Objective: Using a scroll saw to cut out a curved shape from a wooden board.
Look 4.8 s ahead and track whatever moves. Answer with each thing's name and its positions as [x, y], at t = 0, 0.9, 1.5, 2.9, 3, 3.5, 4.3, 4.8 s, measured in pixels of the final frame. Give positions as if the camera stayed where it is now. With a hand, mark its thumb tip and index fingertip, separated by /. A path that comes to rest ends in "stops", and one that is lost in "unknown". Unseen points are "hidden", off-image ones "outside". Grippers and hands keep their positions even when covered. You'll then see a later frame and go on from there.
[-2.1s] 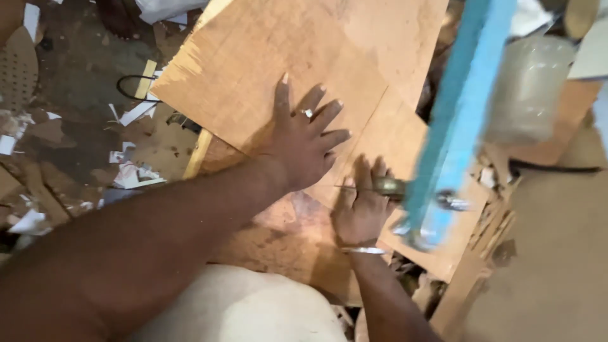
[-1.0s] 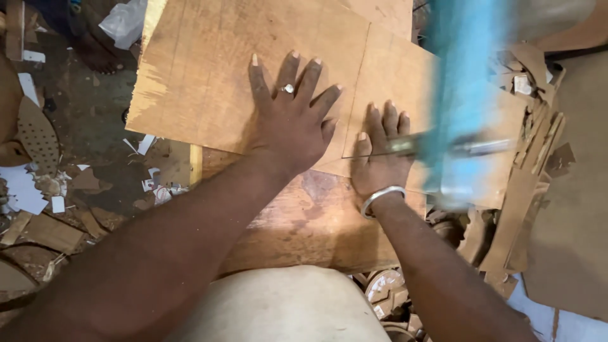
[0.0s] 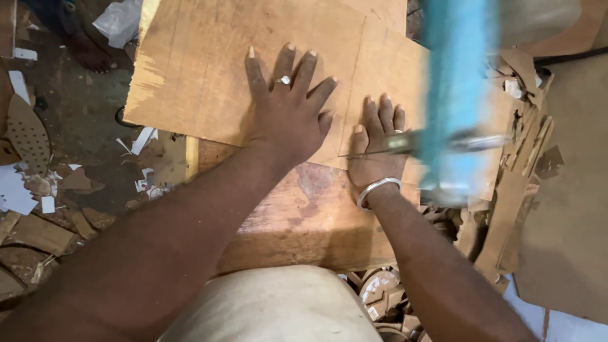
plywood board with curved pencil line: [426, 116] [425, 113] [424, 110] [448, 194] [446, 200] [438, 214] [427, 231] [401, 239]
plywood piece with chipped edge: [245, 66] [246, 70] [242, 70] outside outside outside hidden hidden
left hand: [330, 114]/[331, 77] [331, 111]/[331, 73] [329, 109]/[329, 72] [343, 42]/[347, 2] [350, 8]/outside [285, 127]/[285, 104] [330, 222]/[330, 175] [302, 201]/[304, 159]
right hand: [359, 128]/[370, 100] [359, 128]/[371, 98] [357, 126]/[369, 96] [363, 203]/[377, 172] [361, 211]/[374, 182] [352, 226]/[364, 194] [335, 248]/[348, 215] [308, 257]/[314, 222]

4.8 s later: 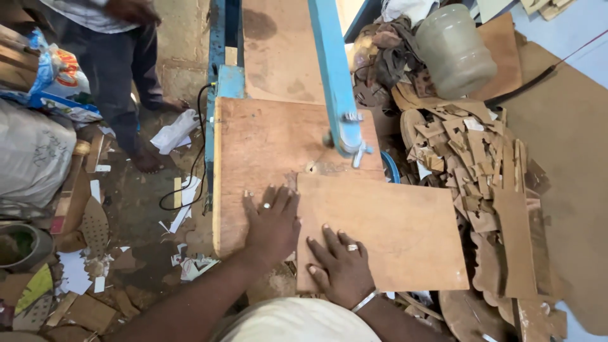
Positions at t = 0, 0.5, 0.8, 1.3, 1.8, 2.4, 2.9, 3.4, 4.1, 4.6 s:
plywood board with curved pencil line: [380, 236] [361, 237] [360, 232] [355, 230] [351, 228] [347, 226] stops
left hand: [301, 224]/[296, 195] [288, 176]/[280, 155] [287, 173]/[280, 152] [288, 151]/[284, 131] [290, 149]/[287, 128] [291, 144]/[289, 125] stops
right hand: [314, 267]/[313, 238] [315, 229]/[309, 208] [328, 203]/[329, 177] stops

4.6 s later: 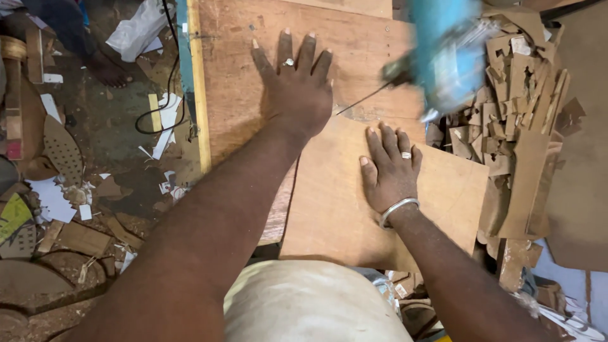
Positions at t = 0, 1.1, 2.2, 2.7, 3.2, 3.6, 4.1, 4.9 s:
plywood board with curved pencil line: [385, 199] [398, 202] [405, 192] [406, 195] [406, 193] [406, 192] [405, 190] [406, 186]
left hand: [328, 80]/[326, 48] [331, 92]/[329, 58] [327, 95]/[327, 61] [328, 96]/[328, 64] [326, 96]/[326, 64] [327, 94]/[326, 61] [326, 92]/[325, 60] [329, 88]/[328, 56]

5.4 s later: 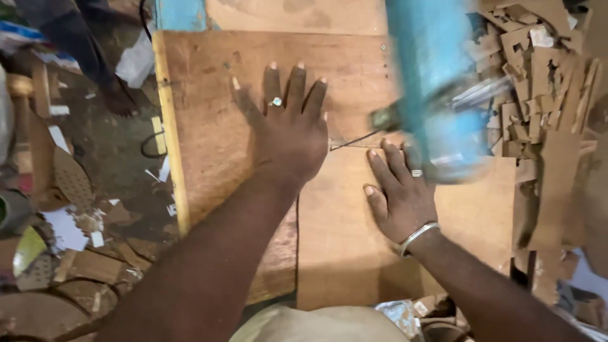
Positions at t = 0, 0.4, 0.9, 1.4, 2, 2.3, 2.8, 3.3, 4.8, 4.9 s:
plywood board with curved pencil line: [405, 224] [393, 226] [391, 225] [384, 226] [382, 226] [381, 226] [378, 227] [375, 226] stops
left hand: [322, 117]/[319, 80] [316, 114]/[311, 73] [315, 110]/[309, 70] [315, 107]/[309, 67] [314, 105]/[310, 65] [316, 103]/[312, 63] [316, 102]/[312, 63] [315, 101]/[311, 61] [315, 94]/[311, 55] [315, 94]/[310, 54]

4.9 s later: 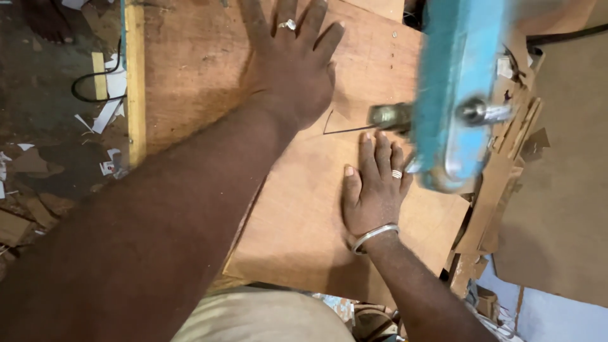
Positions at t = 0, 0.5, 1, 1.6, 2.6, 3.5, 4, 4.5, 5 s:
left hand: [331, 60]/[338, 16] [332, 56]/[338, 11] [330, 52]/[338, 9] [328, 49]/[337, 5] [333, 44]/outside [336, 41]/outside [332, 40]/outside stops

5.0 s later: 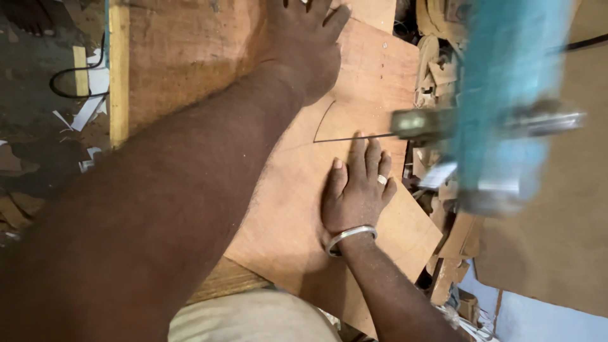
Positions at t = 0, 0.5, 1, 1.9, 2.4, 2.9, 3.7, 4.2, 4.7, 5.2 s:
plywood board with curved pencil line: [324, 220] [324, 218] [322, 217] [332, 220] [326, 215] [308, 208] [305, 211] [310, 210] [315, 205] [315, 204]
left hand: [327, 43]/[340, 3] [328, 38]/outside [336, 39]/outside [359, 54]/[374, 16] [356, 48]/[370, 11] [334, 27]/outside [324, 34]/[337, 17] [328, 30]/outside [264, 127]/[266, 83] [268, 127]/[275, 82]
right hand: [336, 163]/[360, 134] [338, 162]/[362, 136] [339, 160]/[361, 138] [346, 164]/[358, 157] [341, 161]/[368, 135] [328, 150]/[355, 124] [327, 145]/[348, 119] [325, 144]/[344, 119] [318, 141]/[340, 111] [321, 140]/[340, 106]

